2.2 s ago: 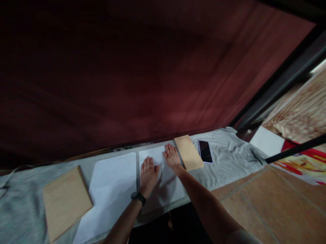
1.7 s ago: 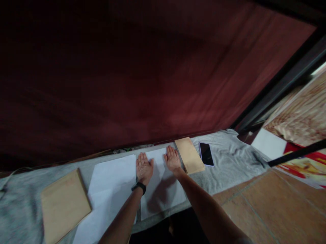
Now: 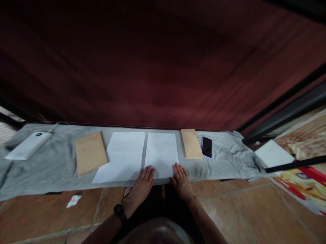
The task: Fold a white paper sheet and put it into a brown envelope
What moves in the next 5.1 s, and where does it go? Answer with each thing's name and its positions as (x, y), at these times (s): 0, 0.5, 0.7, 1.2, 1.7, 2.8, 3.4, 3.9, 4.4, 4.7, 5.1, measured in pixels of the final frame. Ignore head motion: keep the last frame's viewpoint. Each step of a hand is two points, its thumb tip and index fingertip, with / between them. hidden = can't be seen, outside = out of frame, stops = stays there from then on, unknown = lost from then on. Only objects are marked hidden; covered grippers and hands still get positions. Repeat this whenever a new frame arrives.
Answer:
white paper sheet: (161, 154) (161, 154) (161, 154) (161, 154) (162, 159) (165, 160) (163, 163) (165, 154) (167, 149) (164, 152) (162, 152)
left hand: (151, 180)/(154, 171) (148, 181)/(157, 170) (148, 181)/(157, 171) (147, 181)/(156, 172) (144, 187)/(153, 179) (149, 170)/(150, 171) (148, 166)/(148, 169) (149, 157)/(149, 159) (153, 153)/(152, 156) (150, 154)/(151, 156) (149, 154)/(149, 152)
right hand: (172, 178)/(173, 167) (171, 180)/(170, 169) (168, 182)/(166, 171) (169, 181)/(167, 170) (178, 182)/(172, 177) (182, 170)/(179, 171) (180, 164)/(179, 167) (185, 151)/(184, 154) (190, 132)/(187, 132) (178, 147)/(183, 137) (167, 171)/(166, 161)

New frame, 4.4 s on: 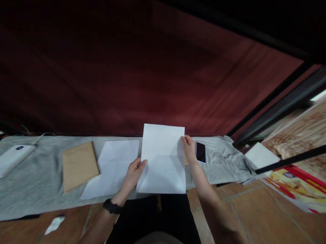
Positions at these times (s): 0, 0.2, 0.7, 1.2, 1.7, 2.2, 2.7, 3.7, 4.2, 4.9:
white paper sheet: (162, 157) (159, 159) stops
left hand: (148, 161)/(147, 164) (145, 163)/(146, 165) (143, 163)/(143, 161) (143, 163)/(140, 158) (143, 163)/(143, 159) (143, 168)/(144, 161) (161, 176)/(160, 165) (157, 182)/(156, 168) (156, 181)/(158, 169) (154, 178)/(148, 166)
right hand: (183, 138)/(181, 138) (172, 153)/(177, 143) (162, 179)/(161, 169) (162, 177)/(161, 168) (162, 177)/(161, 168) (162, 177)/(161, 168) (165, 174)/(162, 165) (165, 169)/(167, 160) (159, 171)/(160, 162) (163, 171)/(166, 162)

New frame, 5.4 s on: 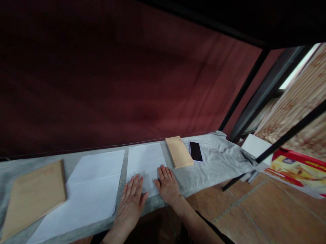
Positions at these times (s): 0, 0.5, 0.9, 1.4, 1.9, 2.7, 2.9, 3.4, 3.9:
left hand: (145, 195)/(142, 178) (126, 184)/(126, 174) (123, 180)/(123, 170) (144, 180)/(141, 169) (140, 180)/(134, 170) (146, 183)/(145, 171) (140, 172)/(138, 162) (140, 170)/(141, 161) (139, 169)/(133, 162)
right hand: (155, 180)/(159, 169) (153, 178)/(155, 167) (150, 180)/(151, 169) (147, 180)/(148, 169) (158, 179)/(160, 167) (154, 182)/(152, 171) (154, 172)/(153, 163) (142, 166)/(142, 159) (152, 162)/(155, 154)

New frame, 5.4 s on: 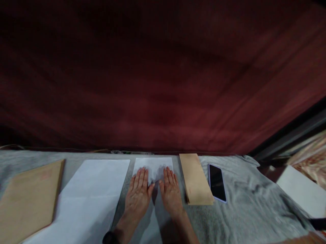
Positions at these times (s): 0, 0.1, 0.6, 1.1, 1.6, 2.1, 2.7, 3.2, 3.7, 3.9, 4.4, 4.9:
white paper sheet: (155, 192) (155, 192) (155, 192) (155, 192) (155, 192) (155, 192) (155, 192) (155, 192) (155, 191) (156, 191) (156, 193) (155, 206)
left hand: (152, 185)/(147, 172) (151, 186)/(148, 172) (149, 185)/(148, 172) (151, 187)/(147, 173) (148, 196)/(150, 182) (163, 226)/(161, 203) (152, 234)/(149, 206) outside/(155, 230) outside/(149, 226) outside/(151, 228) outside/(145, 227) outside
right hand: (161, 182)/(164, 170) (160, 181)/(162, 169) (157, 167)/(160, 158) (165, 166)/(170, 157) (159, 199)/(160, 183) (166, 220)/(165, 200) (176, 229)/(176, 207) outside/(164, 220) (176, 243)/(165, 222) (181, 236)/(169, 219) (179, 243)/(171, 233) outside/(176, 243)

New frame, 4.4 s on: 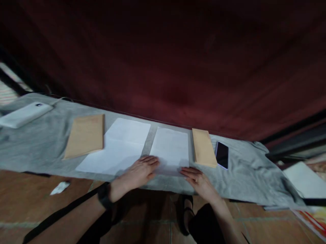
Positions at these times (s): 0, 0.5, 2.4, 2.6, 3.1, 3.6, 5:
white paper sheet: (170, 149) (169, 156) stops
left hand: (155, 173)/(162, 165) (155, 169)/(153, 173) (156, 154)/(151, 158) (154, 154)/(150, 159) (152, 155)/(147, 160) (151, 155)/(147, 160) (151, 153)/(149, 155)
right hand: (186, 178)/(180, 173) (188, 178)/(183, 178) (188, 161)/(188, 161) (186, 159)/(187, 160) (186, 158)/(186, 160) (188, 162)/(188, 163) (168, 167)/(169, 156)

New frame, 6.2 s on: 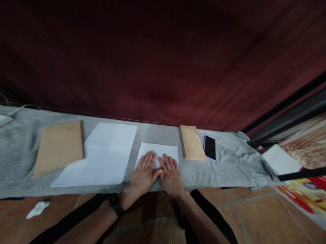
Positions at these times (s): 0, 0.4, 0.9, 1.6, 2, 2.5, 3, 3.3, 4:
left hand: (160, 171)/(155, 156) (151, 167)/(145, 154) (147, 166)/(143, 154) (158, 157)/(160, 147) (156, 157)/(154, 146) (153, 158)/(149, 146) (157, 163)/(159, 150) (155, 163)/(157, 152) (151, 161)/(146, 150)
right hand: (160, 171)/(159, 159) (168, 170)/(169, 158) (176, 168)/(176, 158) (159, 157)/(160, 148) (163, 156)/(167, 147) (165, 157)/(173, 148) (159, 159)/(162, 148) (158, 160)/(160, 151) (166, 161)/(171, 150)

